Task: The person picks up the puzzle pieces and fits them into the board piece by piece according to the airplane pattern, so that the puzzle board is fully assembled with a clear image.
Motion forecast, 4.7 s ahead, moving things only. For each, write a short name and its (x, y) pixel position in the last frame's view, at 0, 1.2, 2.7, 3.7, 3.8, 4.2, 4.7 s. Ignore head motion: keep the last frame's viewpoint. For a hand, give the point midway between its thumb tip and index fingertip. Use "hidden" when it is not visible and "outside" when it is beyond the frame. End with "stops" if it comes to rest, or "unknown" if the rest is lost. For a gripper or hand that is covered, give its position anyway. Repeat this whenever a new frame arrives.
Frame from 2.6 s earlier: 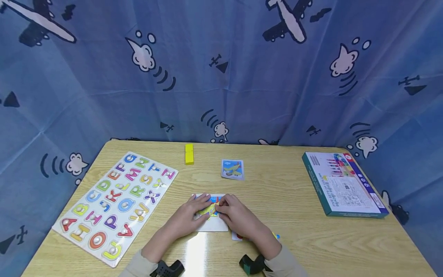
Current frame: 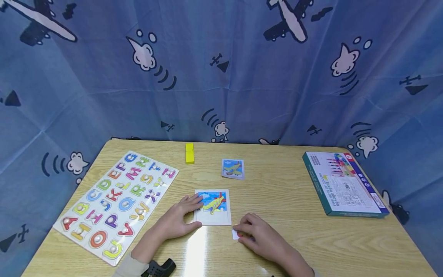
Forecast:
puzzle piece with airplane nose: (237, 234) (213, 219) (202, 217) stops
right hand: (243, 233) (219, 219) (208, 216) (231, 214) (236, 215) (253, 224) (260, 234)

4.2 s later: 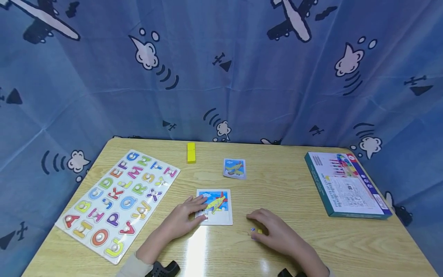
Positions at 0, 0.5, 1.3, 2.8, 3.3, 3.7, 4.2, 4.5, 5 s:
puzzle piece with airplane wheel: (257, 232) (258, 234) (257, 235) (216, 216) stops
right hand: (255, 225) (261, 234) (260, 234) (223, 215) stops

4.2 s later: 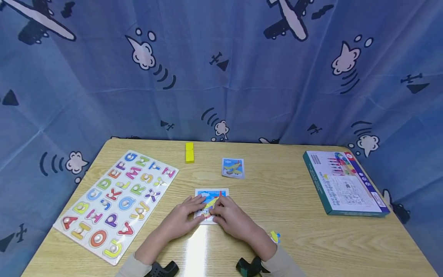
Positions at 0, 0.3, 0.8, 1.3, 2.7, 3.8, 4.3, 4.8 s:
puzzle piece with yellow wing: (275, 236) (275, 236) (275, 236) hidden (273, 238) (272, 235) (269, 234) (252, 222)
right hand: (218, 214) (218, 214) (219, 214) (233, 212) (272, 236) (277, 235) (273, 233) (256, 221)

